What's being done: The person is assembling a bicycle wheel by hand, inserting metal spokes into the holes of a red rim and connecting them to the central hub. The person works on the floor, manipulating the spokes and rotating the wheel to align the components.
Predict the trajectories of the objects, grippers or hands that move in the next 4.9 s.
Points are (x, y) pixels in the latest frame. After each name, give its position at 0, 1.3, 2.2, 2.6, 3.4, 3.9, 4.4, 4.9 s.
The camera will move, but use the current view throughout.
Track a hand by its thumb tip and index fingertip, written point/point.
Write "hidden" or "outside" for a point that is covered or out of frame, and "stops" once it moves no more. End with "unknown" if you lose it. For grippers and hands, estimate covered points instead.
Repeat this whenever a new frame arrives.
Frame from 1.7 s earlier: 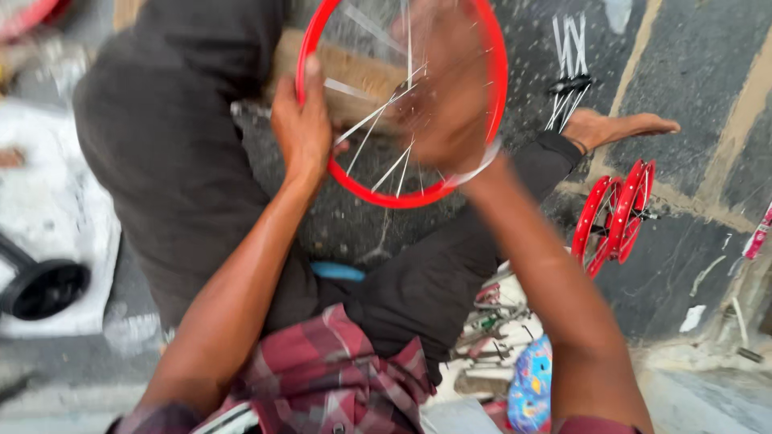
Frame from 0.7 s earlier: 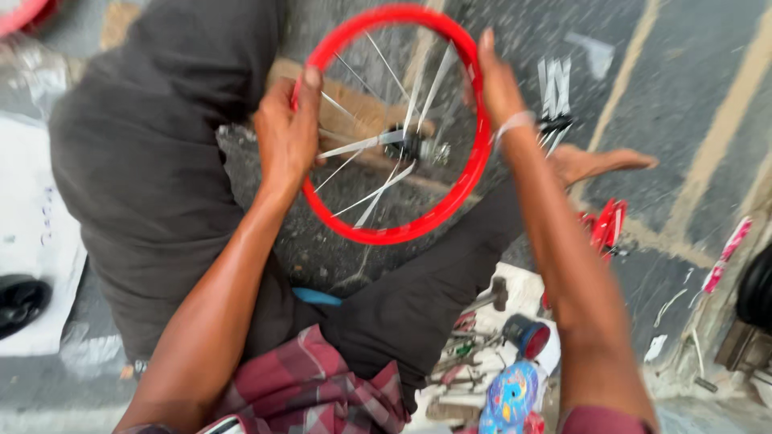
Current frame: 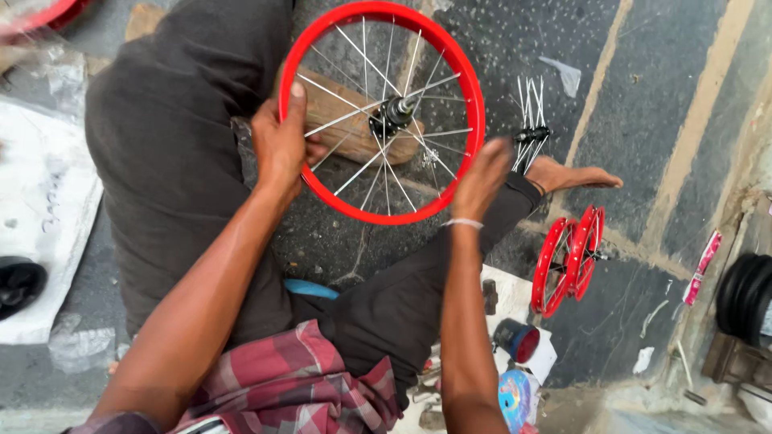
red spoked bicycle wheel: (382, 113) (386, 127) (384, 122) (392, 130) (400, 107) (394, 117) (398, 136) (492, 176)
left hand: (291, 84)/(304, 99) (309, 86)/(317, 117) (291, 82)/(304, 114) (322, 80)/(314, 116) (320, 64)/(320, 103) (301, 67)/(315, 95) (388, 136)/(369, 125) (478, 280)/(472, 253)
right hand: (501, 138)/(502, 129) (390, 26)/(388, 13) (521, 103)/(560, 103) (440, 15)/outside unknown

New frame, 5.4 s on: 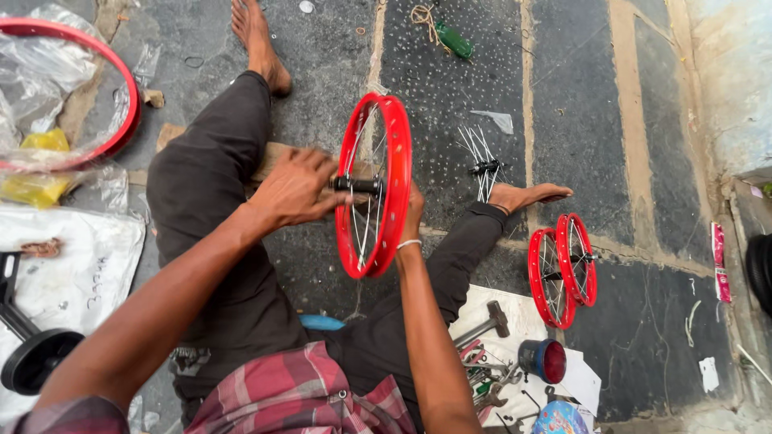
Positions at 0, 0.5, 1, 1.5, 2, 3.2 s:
red spoked bicycle wheel: (374, 186) (364, 188) (364, 173) (356, 177) (349, 177) (349, 166)
left hand: (349, 204)/(336, 169) (352, 203)/(320, 186) (307, 159)/(303, 140) (308, 155)/(301, 137) (305, 157)/(299, 140) (301, 144)/(295, 130)
right hand: (395, 183)/(389, 182) (383, 186)/(380, 183) (391, 164)/(382, 179) (377, 168)/(369, 177) (384, 159)/(371, 188) (398, 153)/(384, 167)

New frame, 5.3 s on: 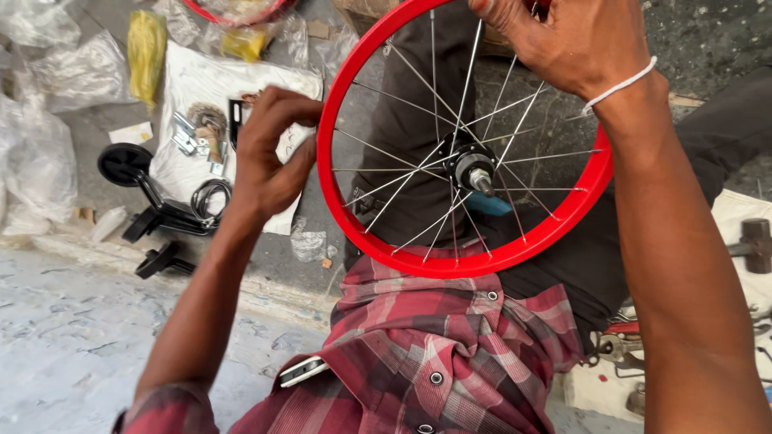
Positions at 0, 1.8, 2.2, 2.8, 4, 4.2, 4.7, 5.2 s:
red spoked bicycle wheel: (468, 133) (477, 130) (481, 132) (448, 133) (374, 143) (396, 122) (393, 121) (456, 121)
left hand: (319, 148)/(320, 129) (337, 124)/(336, 117) (333, 119)/(343, 114) (322, 152)/(329, 139) (291, 170)/(286, 146) (279, 157)/(283, 132) (282, 125)/(285, 90) (322, 174)/(309, 121)

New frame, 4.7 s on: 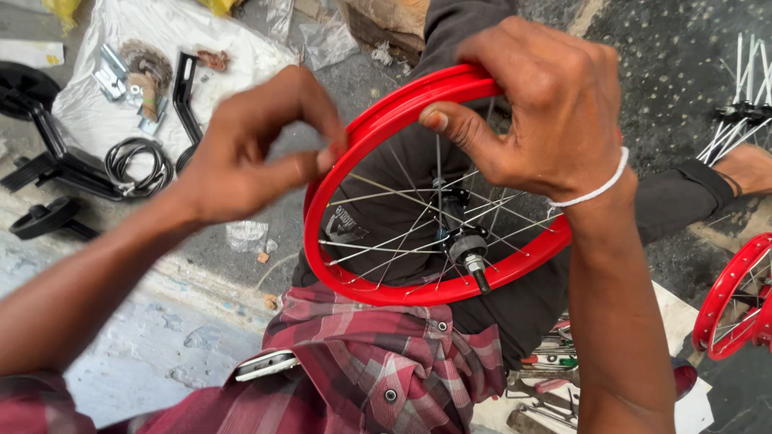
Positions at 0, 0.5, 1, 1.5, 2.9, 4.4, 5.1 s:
red spoked bicycle wheel: (456, 188) (484, 187) (486, 173) (489, 178) (485, 194) (437, 179) (452, 197)
left hand: (337, 156)/(347, 121) (356, 209)/(344, 145) (305, 186)/(315, 168) (324, 160)/(332, 146) (340, 164)/(340, 155) (366, 151)/(366, 105) (363, 168)/(366, 128)
right hand: (430, 110)/(475, 63) (608, 203)/(591, 191) (609, 180)/(581, 173) (610, 180)/(578, 184) (697, 129)/(602, 112) (624, 172)/(629, 161) (601, 92)/(579, 91)

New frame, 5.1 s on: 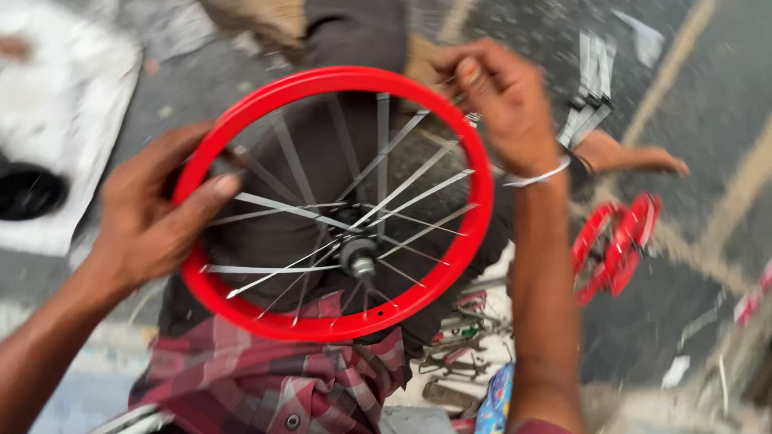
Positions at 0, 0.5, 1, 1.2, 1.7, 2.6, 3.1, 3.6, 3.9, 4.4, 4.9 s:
red spoked bicycle wheel: (333, 205) (585, 251) (654, 254) (665, 259) (663, 222) stops
bare red wheel rim: hidden hidden hidden hidden outside hidden hidden outside (437, 88) (436, 57) (435, 3)
left hand: (226, 186)/(223, 139) (441, 249)/(444, 213) unknown
right hand: (458, 84)/(441, 82) (715, 315)/(740, 276) (619, 272)/(645, 267) (601, 273)/(626, 271) (532, 173)/(546, 171) (520, 149)/(532, 144) (486, 20)/outside (454, 65)/(488, 80) (475, 171)/(490, 178) (444, 132)/(458, 145) (386, 111)/(417, 105)

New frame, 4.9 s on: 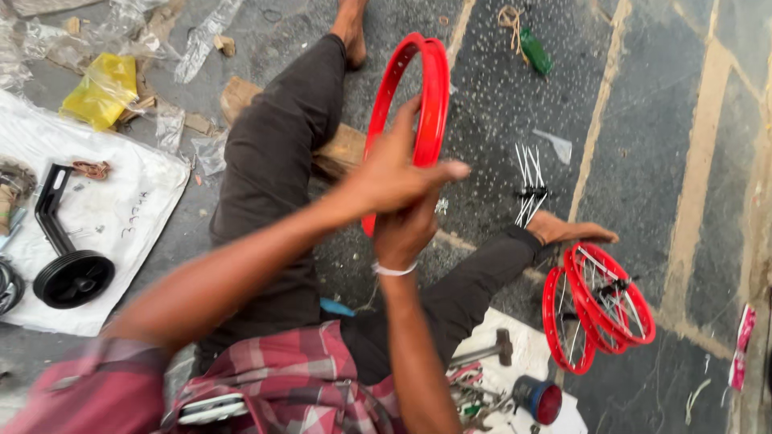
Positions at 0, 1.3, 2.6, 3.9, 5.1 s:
bare red wheel rim: (407, 133) (396, 123) (305, 181) (317, 167) (375, 172)
black hub with loose spokes: (531, 193) (531, 193) (523, 194) (486, 177) (551, 243)
left hand: (453, 166)/(416, 93) (415, 168)/(404, 135) (275, 224)/(268, 218) (283, 218)/(276, 208) (346, 202)/(342, 203)
right hand: (376, 201)/(398, 196) (378, 239)/(402, 218) (507, 189)/(517, 186) (462, 168)/(466, 148) (670, 238)/(635, 241)

